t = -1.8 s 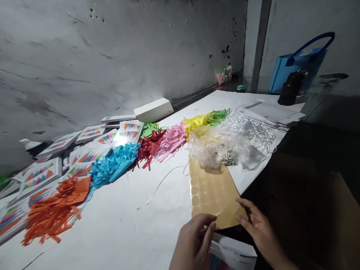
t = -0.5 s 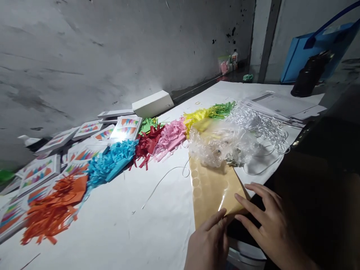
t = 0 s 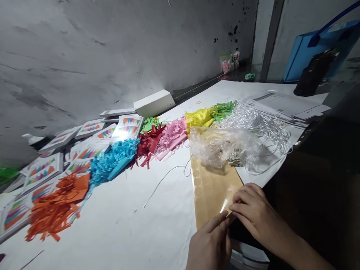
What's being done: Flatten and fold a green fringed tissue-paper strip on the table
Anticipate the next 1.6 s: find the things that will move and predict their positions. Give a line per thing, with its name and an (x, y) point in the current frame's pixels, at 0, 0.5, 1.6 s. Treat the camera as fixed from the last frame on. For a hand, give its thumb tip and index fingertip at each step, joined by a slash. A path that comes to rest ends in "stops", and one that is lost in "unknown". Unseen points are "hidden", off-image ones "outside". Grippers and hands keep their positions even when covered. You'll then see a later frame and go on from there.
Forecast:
tan sticker sheet: (215, 187) (215, 188) (214, 202)
white plastic-wrapped packet: (247, 256) (247, 256) outside
left hand: (221, 232)/(234, 217) (224, 234)/(235, 220) outside/(207, 269)

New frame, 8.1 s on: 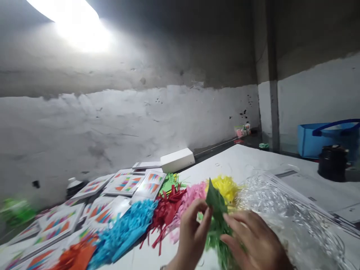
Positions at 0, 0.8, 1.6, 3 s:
stack of green fringed tissue: (219, 225) outside outside outside
left hand: (210, 205)/(208, 214) outside outside outside

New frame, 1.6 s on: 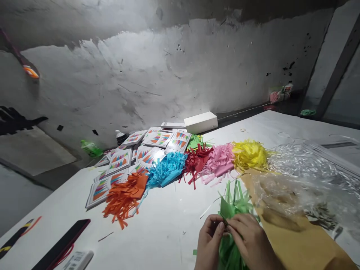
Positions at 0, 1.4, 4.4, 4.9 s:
light green fringed tissue strip: hidden hidden (214, 269) (224, 239)
stack of green fringed tissue: (233, 229) (236, 235) (275, 152) (275, 152)
left hand: (224, 221)/(224, 221) (225, 224)/(229, 232) (195, 247)/(219, 250) outside
right hand: (232, 225)/(224, 226) (239, 225)/(235, 224) (243, 250)/(222, 236) (260, 245)/(240, 233)

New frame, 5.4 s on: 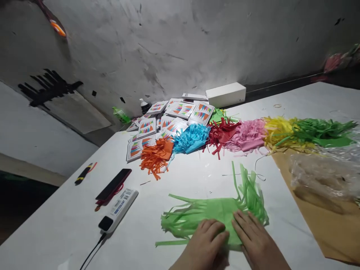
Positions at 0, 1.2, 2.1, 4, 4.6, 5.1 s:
light green fringed tissue strip: (218, 218) (223, 218) (226, 216) (226, 217) (228, 222) (227, 221)
right hand: (246, 236)/(231, 222) (246, 228)/(237, 227) (268, 226)/(262, 210) (237, 224)/(228, 220) (244, 212)/(242, 216) (235, 220)/(231, 222)

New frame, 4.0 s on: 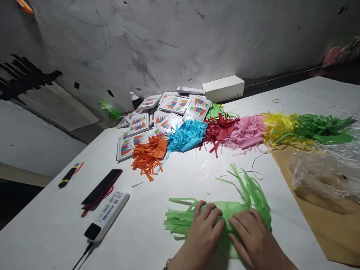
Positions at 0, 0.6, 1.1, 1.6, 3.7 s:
light green fringed tissue strip: (225, 221) (226, 225) (227, 225) (226, 228) (228, 229)
left hand: (220, 225)/(229, 228) (215, 218)/(216, 227) (219, 223)/(224, 226) (221, 231)/(222, 229) (220, 229)/(219, 236)
right hand: (236, 229)/(227, 224) (244, 215)/(241, 218) (234, 224)/(231, 225) (249, 236)/(236, 229) unknown

